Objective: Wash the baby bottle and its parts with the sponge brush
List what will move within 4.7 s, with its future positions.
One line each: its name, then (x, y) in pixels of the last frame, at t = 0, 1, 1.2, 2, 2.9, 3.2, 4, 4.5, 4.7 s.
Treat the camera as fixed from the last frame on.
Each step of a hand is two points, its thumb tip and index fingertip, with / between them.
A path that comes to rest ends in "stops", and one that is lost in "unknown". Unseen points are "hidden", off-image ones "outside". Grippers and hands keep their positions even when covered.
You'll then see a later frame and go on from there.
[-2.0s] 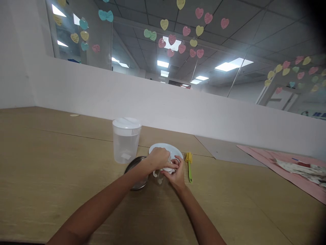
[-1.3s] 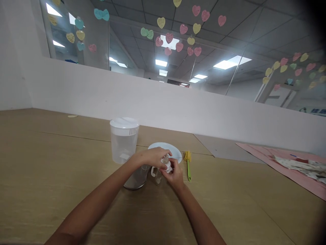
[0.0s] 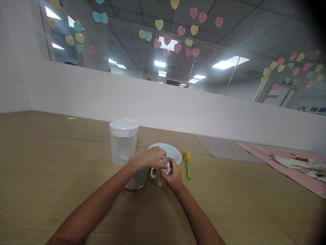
left hand: (167, 168)/(164, 164) (174, 163)/(162, 163) (175, 163)/(166, 161) (169, 170)/(170, 160) (166, 171)/(170, 160) (172, 171)/(164, 163) (169, 163)/(167, 161) (168, 163)/(171, 163) (173, 165)/(173, 163)
right hand: (161, 169)/(165, 160) (161, 171)/(172, 156) stops

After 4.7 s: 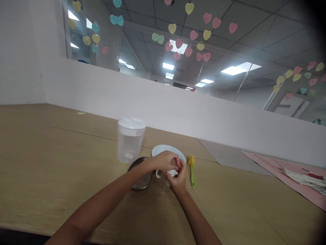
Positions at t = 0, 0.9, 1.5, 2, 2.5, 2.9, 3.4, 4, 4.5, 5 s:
clear dome bottle cap: (148, 168) (148, 168) (148, 168) (148, 168) (150, 166) (152, 152) (174, 164) stops
left hand: (177, 168)/(178, 167) (176, 173)/(177, 158) (175, 173)/(178, 157) (172, 172)/(177, 156) (151, 168)/(152, 163) (153, 154)/(154, 152) (172, 167)/(175, 160) (172, 171)/(176, 162) (172, 172)/(176, 159) (167, 173)/(175, 150)
right hand: (165, 172)/(177, 159) (166, 171)/(176, 158) (167, 171)/(175, 162) (167, 171)/(175, 162) (173, 170)/(176, 162) (169, 171)/(173, 162) (169, 172)/(176, 160) (170, 170)/(178, 157) (168, 170)/(177, 158) (175, 169)/(182, 157)

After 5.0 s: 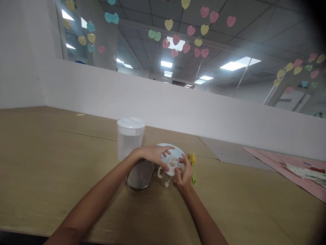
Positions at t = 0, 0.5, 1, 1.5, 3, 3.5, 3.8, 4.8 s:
white bottle collar ring: (173, 166) (174, 168) (172, 167) (172, 166) (174, 167) (173, 167) (174, 160) (173, 142)
translucent bottle nipple: (173, 162) (173, 162) (173, 162) (172, 162) hidden hidden hidden (172, 138)
clear dome bottle cap: (173, 162) (174, 166) (172, 155) (166, 156) hidden hidden hidden (167, 152)
left hand: (167, 172)/(175, 149) (172, 173)/(173, 162) (173, 164)/(175, 152) (162, 161)/(171, 154) (180, 167)/(171, 162) (176, 161)/(170, 160) (177, 150)/(169, 154) (171, 137)/(173, 135)
right hand: (176, 168)/(182, 155) (173, 168)/(177, 158) (173, 168)/(177, 158) (174, 166)/(176, 157) (167, 169)/(177, 158) (167, 167)/(176, 156) (167, 167)/(175, 157) (170, 166)/(170, 156)

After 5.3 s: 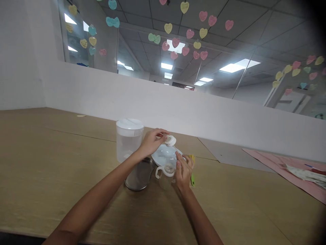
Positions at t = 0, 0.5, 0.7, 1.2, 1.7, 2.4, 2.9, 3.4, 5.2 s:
white bottle collar ring: (171, 141) (165, 135) (167, 140) (179, 161) (182, 159) (189, 155) (179, 162) (170, 162) (170, 162)
translucent bottle nipple: (169, 138) (163, 131) (165, 137) hidden hidden (167, 142) (165, 159) stops
translucent pitcher with white lid: (129, 140) (129, 140) (129, 140) (129, 140) (129, 140) (129, 140) (129, 140) hidden (141, 127)
thin clear bottle straw: (174, 153) (174, 159) (171, 160) hidden hidden hidden hidden hidden hidden
left hand: (168, 136)/(169, 134) (162, 131)/(163, 128) (164, 134)/(166, 133) (177, 157)/(182, 159) (177, 159)/(179, 161) (167, 145)/(167, 143) (149, 126)/(149, 121) unknown
right hand: (178, 162)/(176, 153) (185, 159)/(178, 156) (182, 160)/(175, 160) (175, 163)/(177, 155) (177, 163)/(183, 153) (184, 159)/(190, 152) (176, 162)/(179, 162) (176, 163)/(177, 161) (177, 162)/(181, 156)

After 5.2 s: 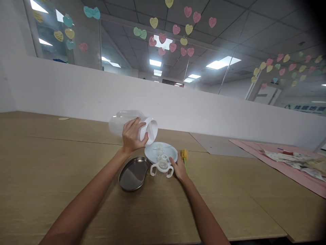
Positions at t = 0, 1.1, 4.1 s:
translucent pitcher with white lid: (132, 127) (135, 126) (124, 142)
left hand: (146, 134)/(145, 124) (147, 135)/(147, 126) (115, 119)/(110, 118)
right hand: (171, 158)/(174, 152) (171, 158)/(174, 151) (180, 155)/(181, 152)

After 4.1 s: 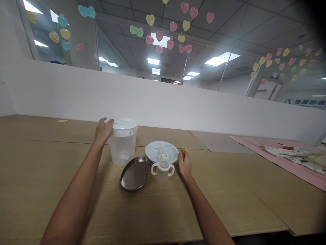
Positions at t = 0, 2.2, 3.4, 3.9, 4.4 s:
right hand: (181, 154)/(182, 151) (182, 162)/(182, 161) stops

